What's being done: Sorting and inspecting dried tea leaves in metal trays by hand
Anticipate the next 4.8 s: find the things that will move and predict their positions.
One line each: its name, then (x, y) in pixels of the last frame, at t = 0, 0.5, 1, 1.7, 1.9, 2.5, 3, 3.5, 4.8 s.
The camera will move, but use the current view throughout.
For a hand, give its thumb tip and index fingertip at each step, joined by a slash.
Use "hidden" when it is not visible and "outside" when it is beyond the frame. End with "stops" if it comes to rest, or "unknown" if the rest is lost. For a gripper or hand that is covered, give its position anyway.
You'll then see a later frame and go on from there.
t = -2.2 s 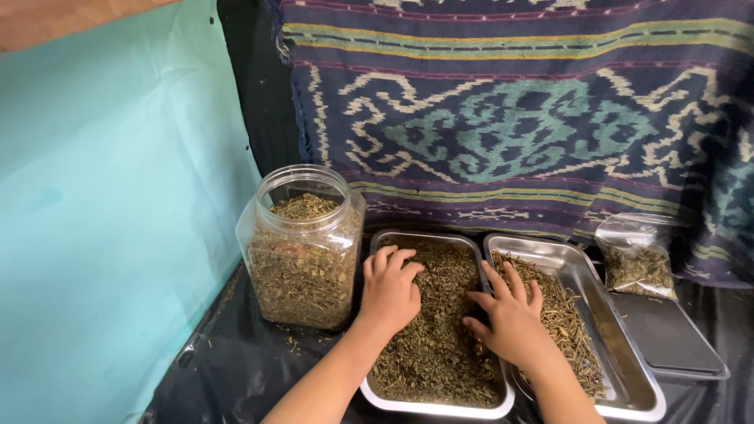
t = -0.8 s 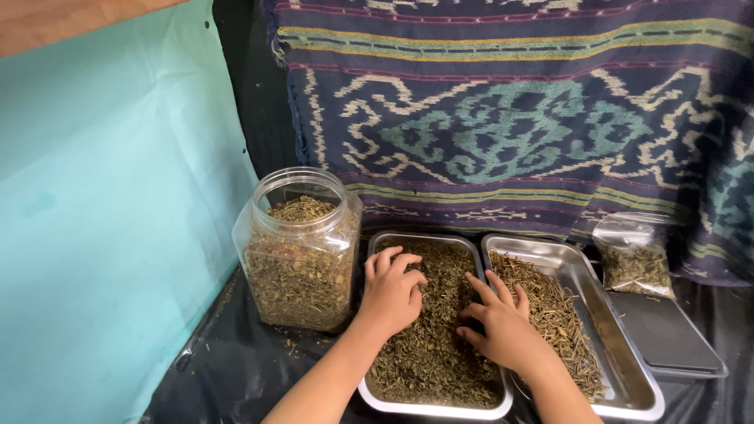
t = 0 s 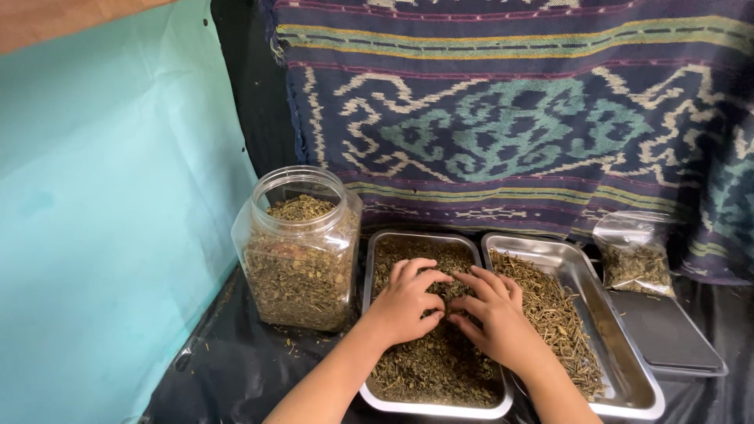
left hand: (441, 315)/(437, 316) (419, 285)/(421, 284) (413, 301)/(414, 299) (432, 297)/(432, 300) (439, 302)/(439, 302) (439, 333)/(450, 317) (430, 307)/(435, 297) (418, 288)/(417, 282) (424, 307)/(428, 310)
right hand: (452, 323)/(450, 309) (501, 293)/(510, 301) (465, 324)/(464, 320) (488, 299)/(483, 289) (490, 293)/(487, 269) (498, 289)/(509, 268) (488, 304)/(500, 297) (497, 302)/(510, 322) (461, 349)/(453, 342)

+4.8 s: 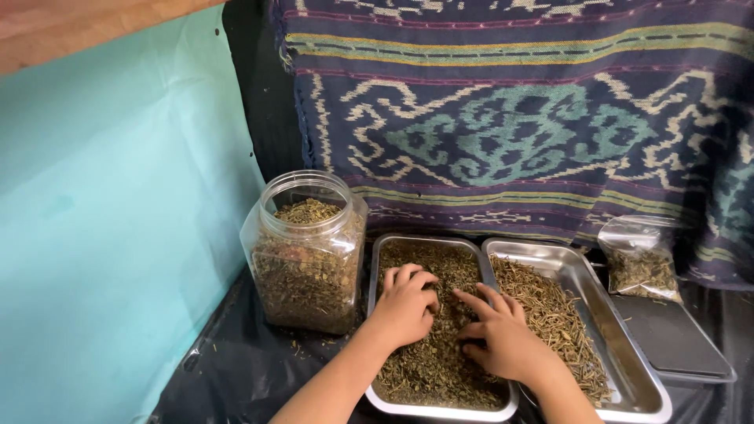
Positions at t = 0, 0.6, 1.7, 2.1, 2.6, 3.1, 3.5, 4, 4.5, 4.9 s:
left hand: (428, 310)/(432, 314) (435, 315)/(435, 315) (453, 325)/(451, 320) (426, 306)/(440, 289) (420, 291)/(428, 283) (418, 307)/(427, 299) (434, 308)/(433, 308) (424, 313)/(438, 304) (436, 317)/(438, 311) (450, 319)/(449, 317)
right hand: (465, 353)/(457, 345) (465, 342)/(456, 322) (458, 330)/(458, 319) (471, 311)/(477, 306) (492, 323)/(474, 297) (474, 335)/(472, 332) (472, 313)/(469, 305) (521, 297)/(518, 278) (470, 327)/(466, 313) (460, 328)/(458, 313)

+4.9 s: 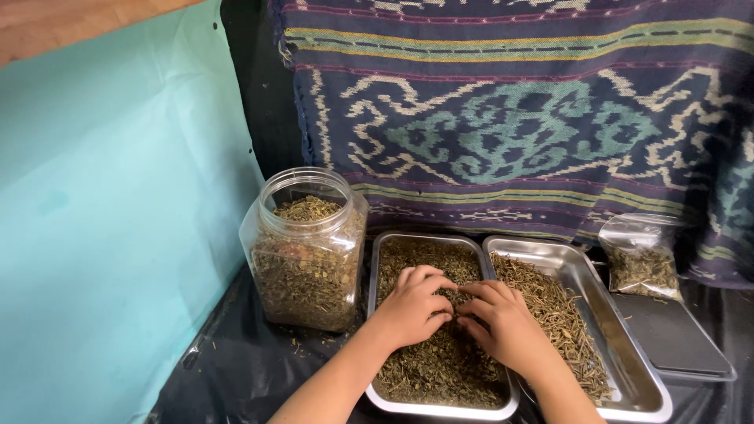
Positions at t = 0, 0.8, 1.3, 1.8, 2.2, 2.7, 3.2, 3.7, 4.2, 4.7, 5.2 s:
left hand: (451, 317)/(450, 315) (408, 299)/(419, 276) (431, 310)/(434, 308) (439, 307)/(443, 308) (449, 313)/(452, 312) (429, 309)/(441, 297) (437, 309)/(437, 308) (451, 326)/(438, 321) (425, 315)/(435, 314) (434, 302)/(432, 304) (436, 326)/(434, 329)
right hand: (460, 326)/(459, 311) (468, 332)/(463, 326) (463, 335)/(461, 328) (461, 331)/(456, 319) (456, 327)/(457, 317) (493, 297)/(510, 276) (470, 322)/(473, 308) (452, 336)/(453, 325) (508, 293)/(525, 273) (472, 324)/(473, 307) (465, 329)/(466, 313)

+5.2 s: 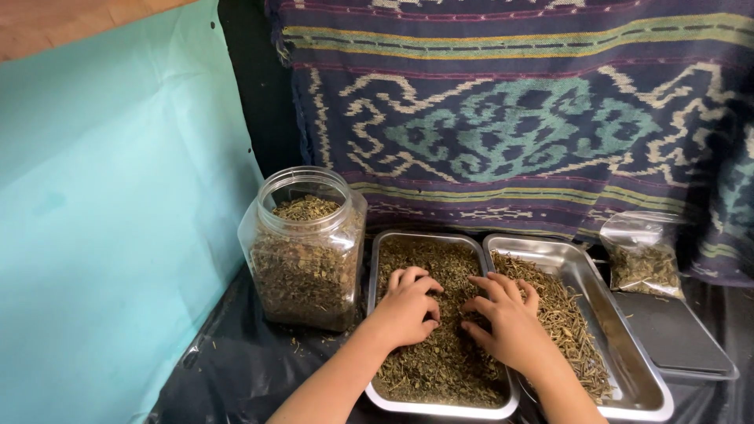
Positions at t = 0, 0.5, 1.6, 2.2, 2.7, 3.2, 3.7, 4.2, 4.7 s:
left hand: (436, 325)/(433, 328) (452, 319)/(452, 313) (411, 293)/(410, 270) (419, 324)/(433, 300) (424, 304)/(412, 292) (426, 313)/(429, 310) (430, 302)/(425, 307) (450, 307)/(452, 303) (420, 294)/(428, 276)
right hand: (464, 328)/(465, 313) (460, 327)/(461, 320) (472, 317)/(470, 295) (456, 347)/(454, 335) (465, 336)/(467, 330) (458, 327)/(472, 325) (459, 327)/(464, 321) (464, 317)/(461, 307) (493, 312)/(491, 299)

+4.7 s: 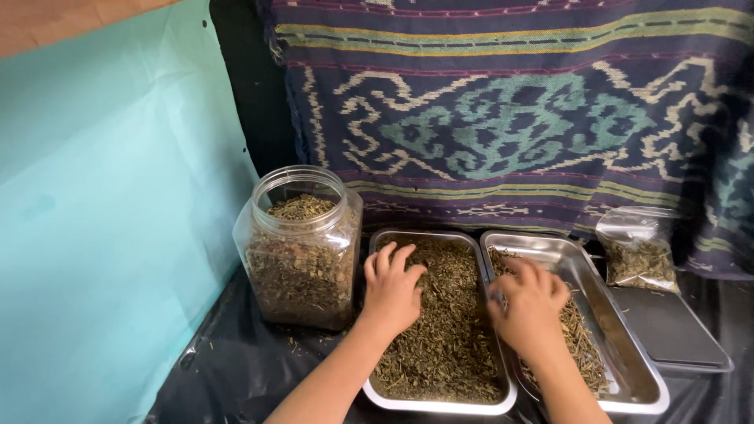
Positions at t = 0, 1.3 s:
right hand: (491, 308)/(488, 295) (468, 334)/(461, 328)

